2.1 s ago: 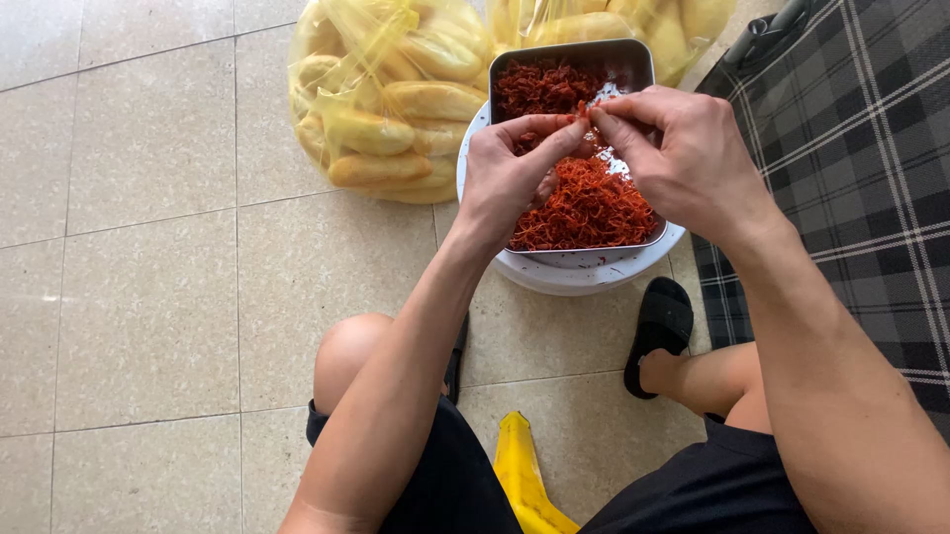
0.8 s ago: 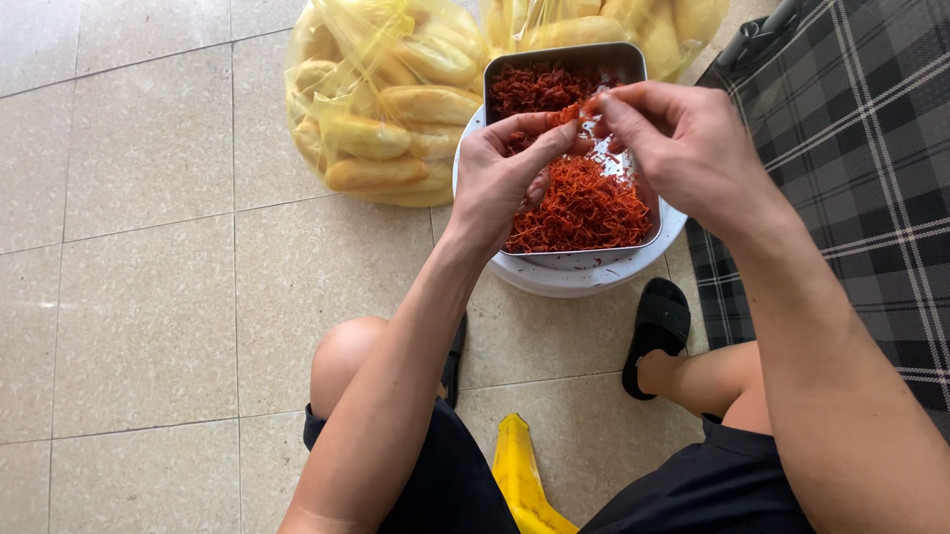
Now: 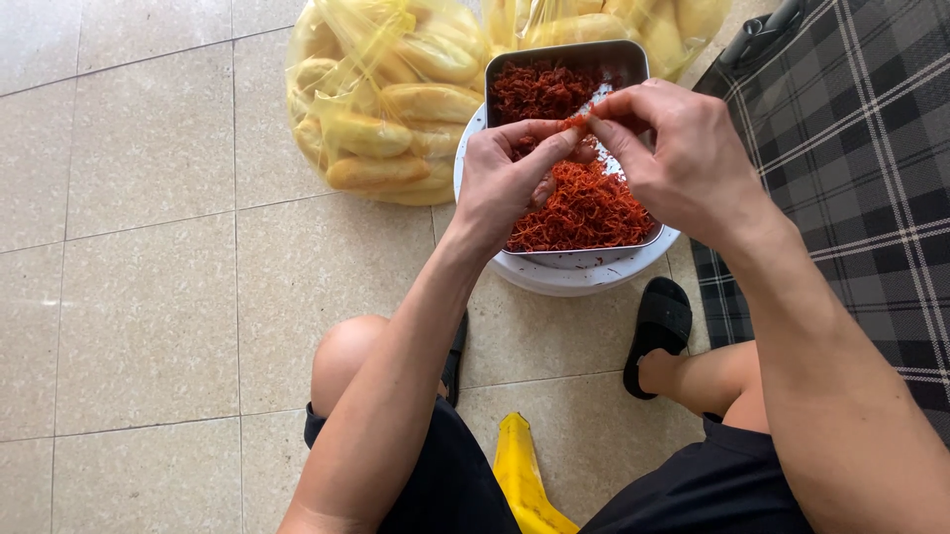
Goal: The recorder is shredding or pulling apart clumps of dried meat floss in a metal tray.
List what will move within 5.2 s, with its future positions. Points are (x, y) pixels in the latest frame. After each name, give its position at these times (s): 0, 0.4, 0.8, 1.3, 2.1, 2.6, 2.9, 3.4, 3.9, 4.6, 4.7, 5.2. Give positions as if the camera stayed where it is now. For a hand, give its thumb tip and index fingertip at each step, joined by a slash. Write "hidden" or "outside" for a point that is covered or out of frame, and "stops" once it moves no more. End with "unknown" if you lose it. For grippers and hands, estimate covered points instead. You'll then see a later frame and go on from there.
right hand: (595, 123)/(597, 112) (595, 126)/(593, 113) (634, 82)/(641, 77) (631, 84)/(635, 78) (602, 120)/(608, 107) (607, 116)/(611, 100) (602, 127)/(599, 113) (600, 131)/(599, 119) (600, 133)/(597, 123) (617, 100)/(614, 96) (588, 128)/(587, 120) (606, 127)/(596, 112)

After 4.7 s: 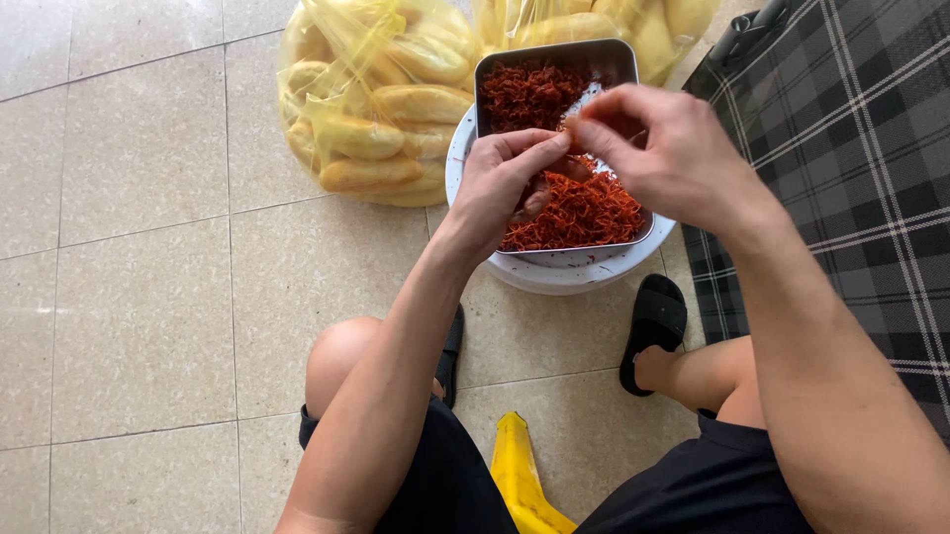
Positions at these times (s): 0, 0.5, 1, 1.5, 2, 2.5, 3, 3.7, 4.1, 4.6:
left hand: (559, 136)/(578, 144) (547, 139)/(573, 123) (560, 137)/(577, 128) (567, 149)/(585, 141) (569, 144)/(577, 137) (567, 142)/(582, 135) (562, 137)/(572, 131) (569, 144)/(581, 138) (564, 138)/(573, 134) (571, 145)/(583, 139)
right hand: (581, 128)/(581, 120) (599, 127)/(589, 112) (587, 131)/(581, 117) (589, 127)/(589, 122) (591, 122)/(596, 116) (583, 122)/(588, 120) (601, 101)/(591, 115) (586, 126)/(591, 133) (632, 79)/(621, 83) (587, 128)/(594, 134)

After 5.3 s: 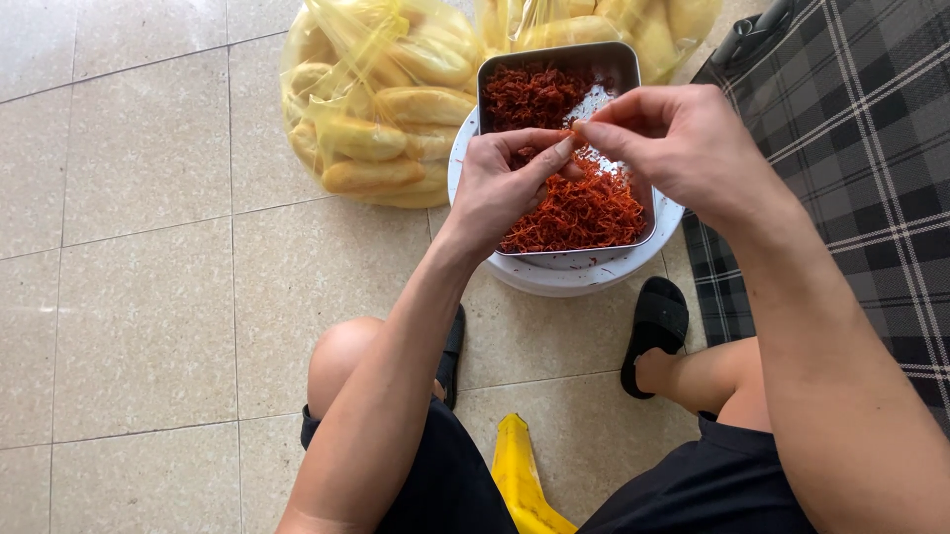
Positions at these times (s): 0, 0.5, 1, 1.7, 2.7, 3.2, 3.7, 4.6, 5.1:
clump of red dried meat floss: (574, 133) (574, 130) (573, 132) (571, 130) (540, 146) (566, 126) (558, 128) (563, 128) (570, 119)
left hand: (567, 144)/(578, 136) (570, 144)/(582, 139) (562, 138)/(576, 138) (568, 143)/(579, 139) (523, 104)/(575, 139) (548, 117)/(574, 138) (538, 128)/(564, 121) (538, 119)/(549, 116) (547, 121)/(566, 117)
right hand: (590, 131)/(591, 128) (582, 124)/(592, 126) (622, 91)/(617, 95) (581, 124)/(583, 130) (581, 114)/(581, 108) (581, 129)/(583, 123) (614, 105)/(608, 104) (621, 93)/(622, 93) (576, 119)/(572, 111)

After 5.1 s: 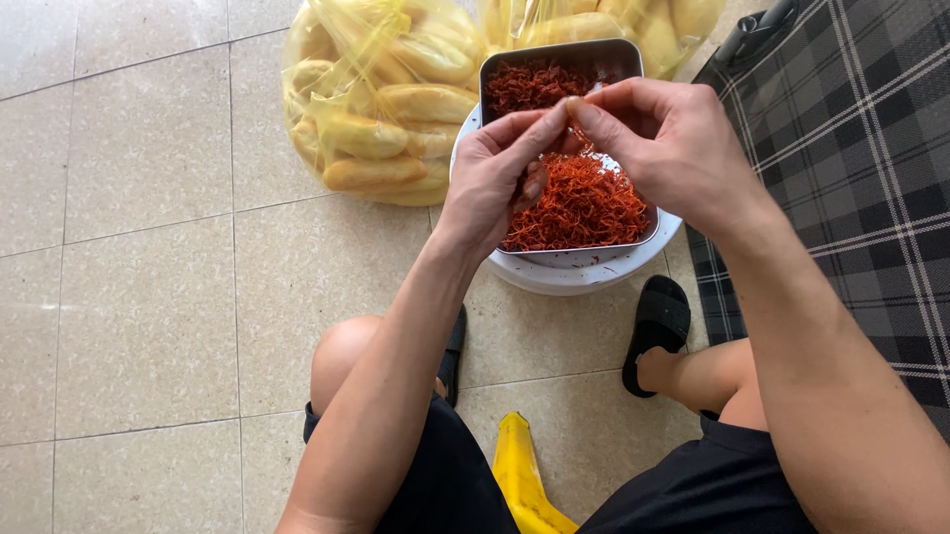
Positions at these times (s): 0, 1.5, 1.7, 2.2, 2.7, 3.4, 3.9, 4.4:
left hand: (548, 118)/(568, 113) (556, 133)/(563, 100) (549, 124)/(550, 89) (558, 131)/(555, 90) (554, 132)/(555, 88) (556, 134)/(552, 83) (559, 142)/(557, 94) (554, 137)/(543, 83)
right hand: (578, 116)/(574, 108) (589, 102)/(595, 109) (581, 114)/(583, 116) (581, 113)/(588, 113) (578, 114)/(571, 126) (587, 118)/(590, 118) (582, 118)/(589, 122) (617, 94)/(611, 98)

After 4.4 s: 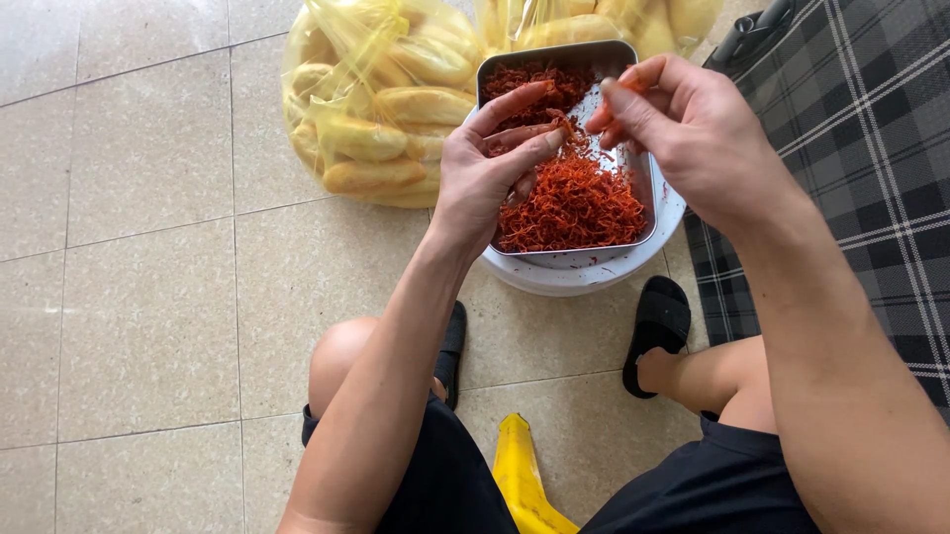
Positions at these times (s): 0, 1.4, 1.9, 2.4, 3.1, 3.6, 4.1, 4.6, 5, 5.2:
left hand: (550, 139)/(539, 86) (555, 140)/(550, 90) (552, 139)/(549, 98) (556, 145)/(555, 106) (548, 140)/(548, 116) (556, 145)/(556, 114) (557, 137)/(571, 132) (543, 126)/(556, 117) stops
right hand: (611, 96)/(606, 101) (595, 113)/(585, 107) (631, 76)/(616, 97) (581, 115)/(586, 121) (592, 110)/(589, 106) (572, 127)/(577, 125) (575, 121)/(571, 129) (601, 112)/(598, 98) (586, 109)/(586, 123) (618, 91)/(605, 93)

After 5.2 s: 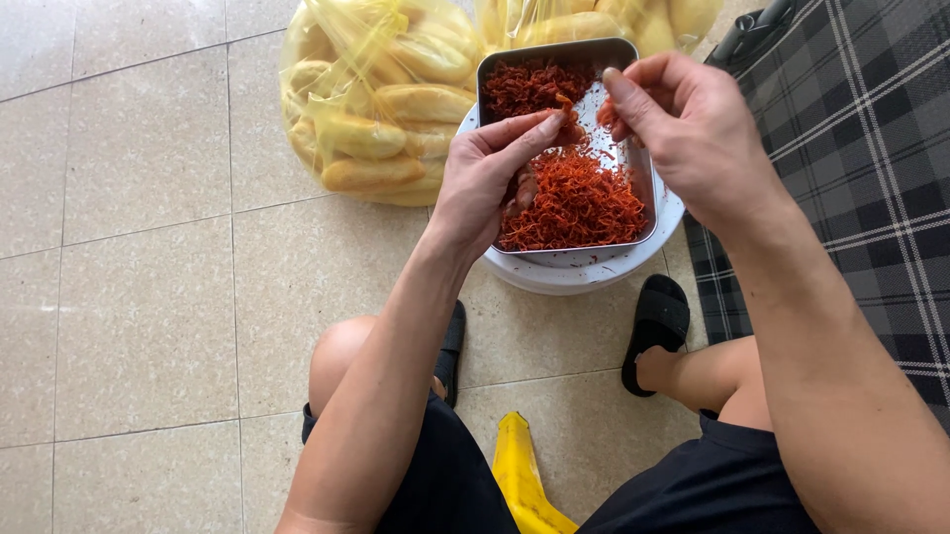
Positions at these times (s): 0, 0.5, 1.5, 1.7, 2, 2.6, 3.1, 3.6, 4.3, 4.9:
left hand: (545, 124)/(561, 114) (560, 135)/(574, 122) (558, 135)/(573, 125) (552, 129)/(564, 124) (556, 133)/(567, 129) (554, 134)/(561, 128) (565, 139)/(570, 131) (551, 133)/(558, 122) (566, 147)/(565, 128) (556, 137)/(555, 123)
right hand: (621, 87)/(608, 90) (583, 110)/(578, 119) (577, 117)/(580, 122) (614, 85)/(605, 90) (585, 119)/(584, 120) (626, 79)/(610, 90) (577, 120)/(583, 130) (620, 77)/(610, 83) (577, 121)/(584, 128) (633, 72)/(618, 81)

